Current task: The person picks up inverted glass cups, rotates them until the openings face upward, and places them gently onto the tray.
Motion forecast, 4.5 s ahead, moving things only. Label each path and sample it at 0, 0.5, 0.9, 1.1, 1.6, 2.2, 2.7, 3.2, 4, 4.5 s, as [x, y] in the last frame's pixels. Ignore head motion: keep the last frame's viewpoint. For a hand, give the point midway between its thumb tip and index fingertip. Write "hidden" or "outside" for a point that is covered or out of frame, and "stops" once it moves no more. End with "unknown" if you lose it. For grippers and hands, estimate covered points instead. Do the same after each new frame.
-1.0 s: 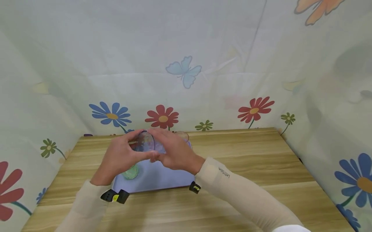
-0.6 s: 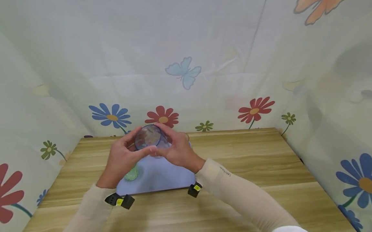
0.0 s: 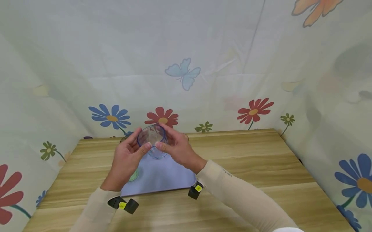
translucent blue glass cup: [153, 140] [154, 144] [154, 146] [155, 146] [155, 149] [157, 152] [157, 155] [158, 159] [157, 161] [158, 166]
left hand: [144, 134] [146, 137] [146, 139] [146, 140] [147, 142] [149, 145] [150, 148] [151, 152] [151, 154] [151, 156]
right hand: [155, 133] [155, 137] [156, 139] [156, 139] [156, 141] [157, 146] [158, 149] [159, 152] [157, 155] [158, 157]

